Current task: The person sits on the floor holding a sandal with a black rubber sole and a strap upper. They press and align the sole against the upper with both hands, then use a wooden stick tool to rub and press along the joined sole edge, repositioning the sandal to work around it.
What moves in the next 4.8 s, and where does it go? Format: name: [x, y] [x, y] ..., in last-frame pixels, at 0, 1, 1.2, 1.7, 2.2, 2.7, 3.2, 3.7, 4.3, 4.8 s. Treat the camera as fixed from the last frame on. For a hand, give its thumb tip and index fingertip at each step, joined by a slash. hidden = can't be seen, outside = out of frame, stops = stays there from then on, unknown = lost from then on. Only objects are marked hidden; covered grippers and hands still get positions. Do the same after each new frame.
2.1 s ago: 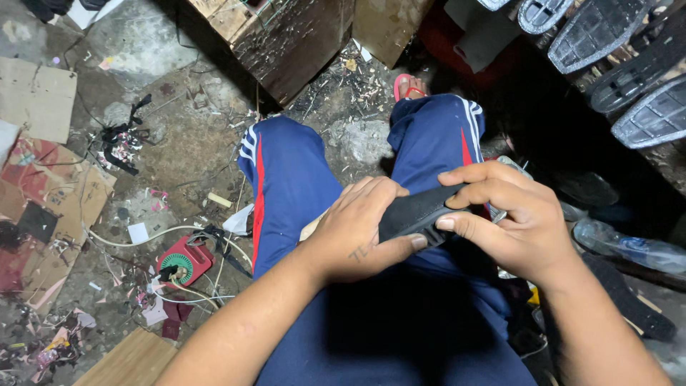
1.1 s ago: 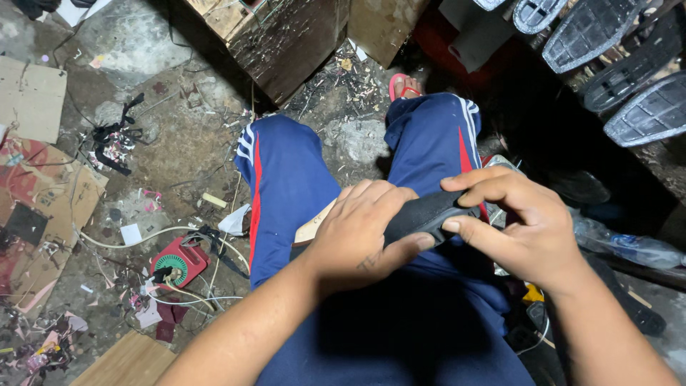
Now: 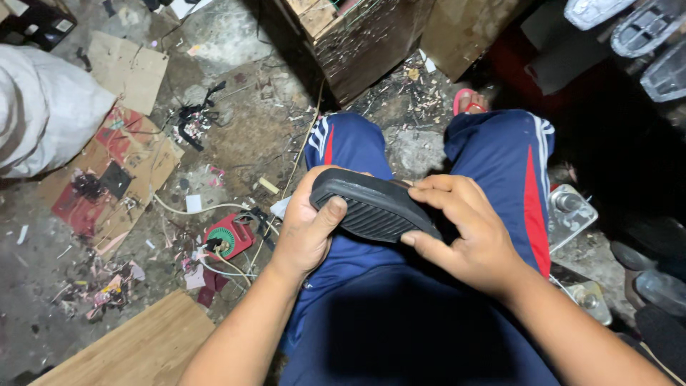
black sandal with ribbed rubber sole: [377, 207] [379, 216] [373, 217] [458, 227] [536, 221] [580, 201] [627, 209] [603, 211] [546, 238] [502, 253]
left hand: [340, 201]/[349, 176] [356, 222]/[351, 187] [366, 225]/[359, 187] [479, 262]/[488, 179] [565, 281]/[569, 163] [611, 255]/[603, 117] [638, 261]/[668, 147] [631, 258]/[599, 191] [544, 279]/[543, 206] [507, 291]/[529, 215]
right hand: [407, 238]/[414, 193] [402, 233]/[405, 198] [395, 236]/[401, 206] [488, 251]/[499, 205] [585, 234]/[599, 207] [631, 196]/[636, 168] [685, 221]/outside [661, 231]/[685, 209] [570, 267]/[601, 232] [517, 269]/[558, 255]

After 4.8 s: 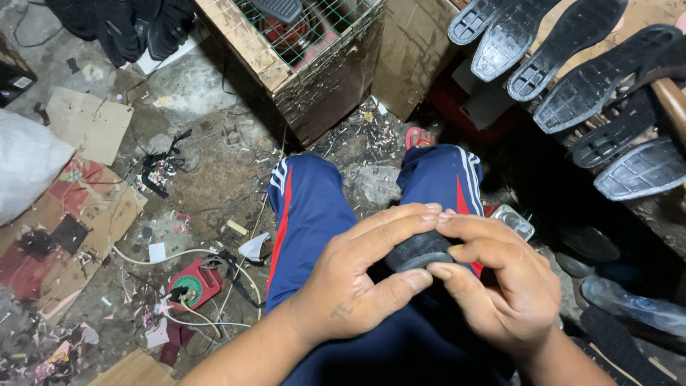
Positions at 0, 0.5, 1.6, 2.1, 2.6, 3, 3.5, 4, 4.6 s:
black sandal with ribbed rubber sole: [418, 251] [418, 234] [352, 239] [350, 240] [349, 243] [347, 241] [326, 213] [320, 209] [319, 215]
left hand: [422, 279]/[429, 218] [417, 259]/[416, 199] [340, 252]/[345, 219] [339, 247]/[343, 222] [345, 255]/[340, 229] [334, 240]/[326, 225] [293, 210]/[293, 191] [296, 217]/[294, 186] [290, 221]/[291, 204]
right hand: [434, 264]/[459, 249] [427, 243]/[454, 231] [359, 257]/[372, 238] [361, 250]/[377, 238] [359, 250]/[377, 240] [349, 264]/[363, 214] [344, 241]/[342, 185] [305, 220]/[304, 207] [301, 224]/[321, 190]

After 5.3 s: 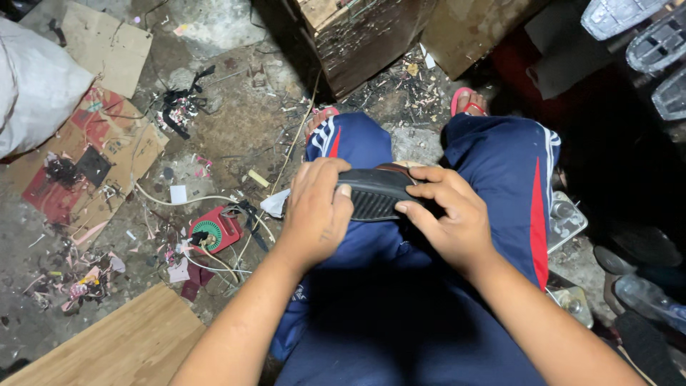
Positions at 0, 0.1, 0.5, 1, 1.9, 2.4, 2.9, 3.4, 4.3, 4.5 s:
black sandal with ribbed rubber sole: [391, 194] [395, 193] [405, 188] [417, 184] [413, 189] [411, 186] [407, 189] [391, 193] [377, 193] [374, 194]
left hand: [342, 191]/[347, 169] [341, 186]/[345, 166] [363, 191]/[365, 160] [395, 194]/[407, 167] [404, 198]/[402, 178] [395, 186]/[391, 171] [390, 197]/[386, 182] [376, 207]/[366, 164] [359, 208]/[347, 182] [357, 208]/[347, 189]
right hand: [401, 208]/[412, 189] [403, 205]/[420, 185] [411, 205]/[425, 181] [421, 200]/[435, 176] [418, 195]/[435, 157] [419, 193]/[425, 169] [402, 202]/[405, 168] [401, 206]/[401, 175] [384, 204]/[381, 174] [382, 204]/[379, 174]

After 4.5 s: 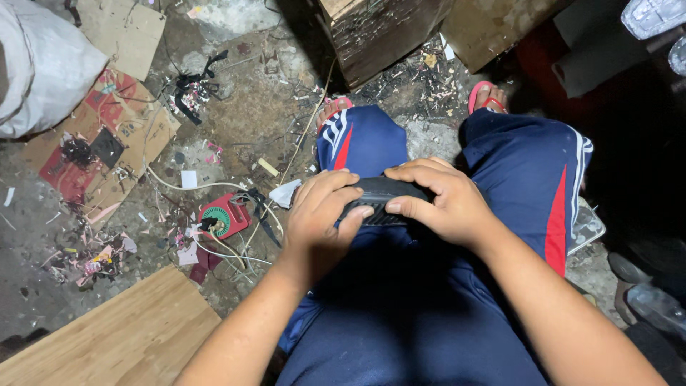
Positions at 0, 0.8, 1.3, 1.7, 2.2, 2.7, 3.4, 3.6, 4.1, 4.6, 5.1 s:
black sandal with ribbed rubber sole: [386, 198] [378, 208] [390, 237] [412, 253] [410, 250] [420, 235] [428, 218] [430, 217] [422, 210] [421, 210] [434, 221]
left hand: [367, 212]/[358, 192] [359, 222]/[348, 186] [392, 266]/[384, 215] [405, 282]/[406, 240] [401, 277]/[400, 241] [318, 235]/[316, 181] [350, 218]/[365, 187] [402, 236]/[413, 202] [415, 217]/[421, 202] [411, 219]/[412, 196] [414, 231]/[410, 196]
right hand: [393, 208]/[392, 177] [390, 228]/[393, 185] [400, 259]/[413, 240] [419, 271]/[444, 260] [395, 280]/[420, 233] [498, 296]/[498, 200] [484, 257]/[498, 195] [461, 244]/[468, 206] [428, 223]/[438, 205] [425, 218]/[446, 197] [451, 251]/[470, 194]

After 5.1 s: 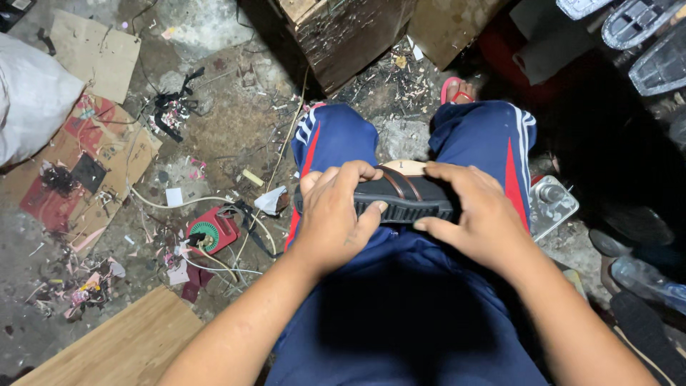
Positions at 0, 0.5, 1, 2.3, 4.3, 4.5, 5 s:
black sandal with ribbed rubber sole: [400, 196] [405, 191] [414, 189] [442, 218] [332, 190] [335, 188] [398, 211]
cobbler's hammer with wooden handle: hidden hidden hidden hidden hidden [483, 198] [483, 256]
left hand: [381, 207]/[374, 174] [384, 205]/[380, 169] [398, 211]/[390, 164] [440, 259]/[424, 190] [304, 87]/[346, 107] [319, 90]/[361, 113] [435, 143]/[448, 174]
right hand: [420, 226]/[432, 169] [426, 215]/[439, 172] [432, 214]/[442, 170] [454, 260]/[466, 194] [555, 163]/[580, 147] [442, 190]/[459, 170] [470, 267]/[482, 239]

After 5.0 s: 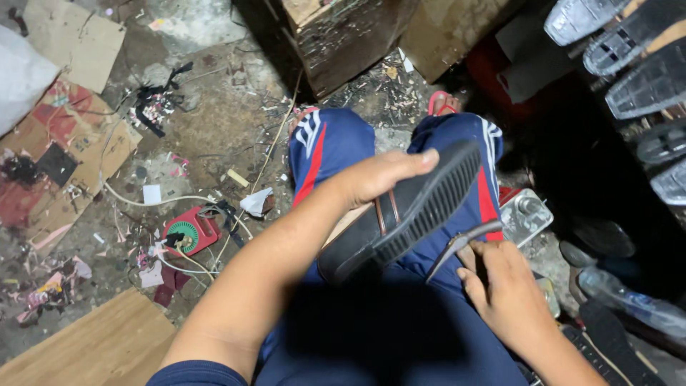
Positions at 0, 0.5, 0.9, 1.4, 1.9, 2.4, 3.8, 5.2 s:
black sandal with ribbed rubber sole: [399, 214] [412, 224] [411, 216] [411, 212] [418, 205] [426, 203] [334, 189] [333, 182]
cobbler's hammer with wooden handle: [478, 261] [502, 281] [502, 281] [502, 281] [502, 281] [502, 281] [398, 160] [405, 174]
left hand: [438, 150]/[447, 181] [425, 256]/[428, 173] [425, 242]/[423, 189] [424, 235]/[415, 176] [425, 233]/[420, 176] [426, 232]/[418, 169] [344, 149]/[327, 142] [335, 90]/[360, 111]
right hand: [464, 271]/[476, 244] [442, 230]/[434, 196] [438, 229]/[437, 205] [431, 219]/[436, 206] [438, 218]/[441, 183] [442, 213]/[445, 174] [366, 185]/[376, 188] [358, 179]/[386, 188]

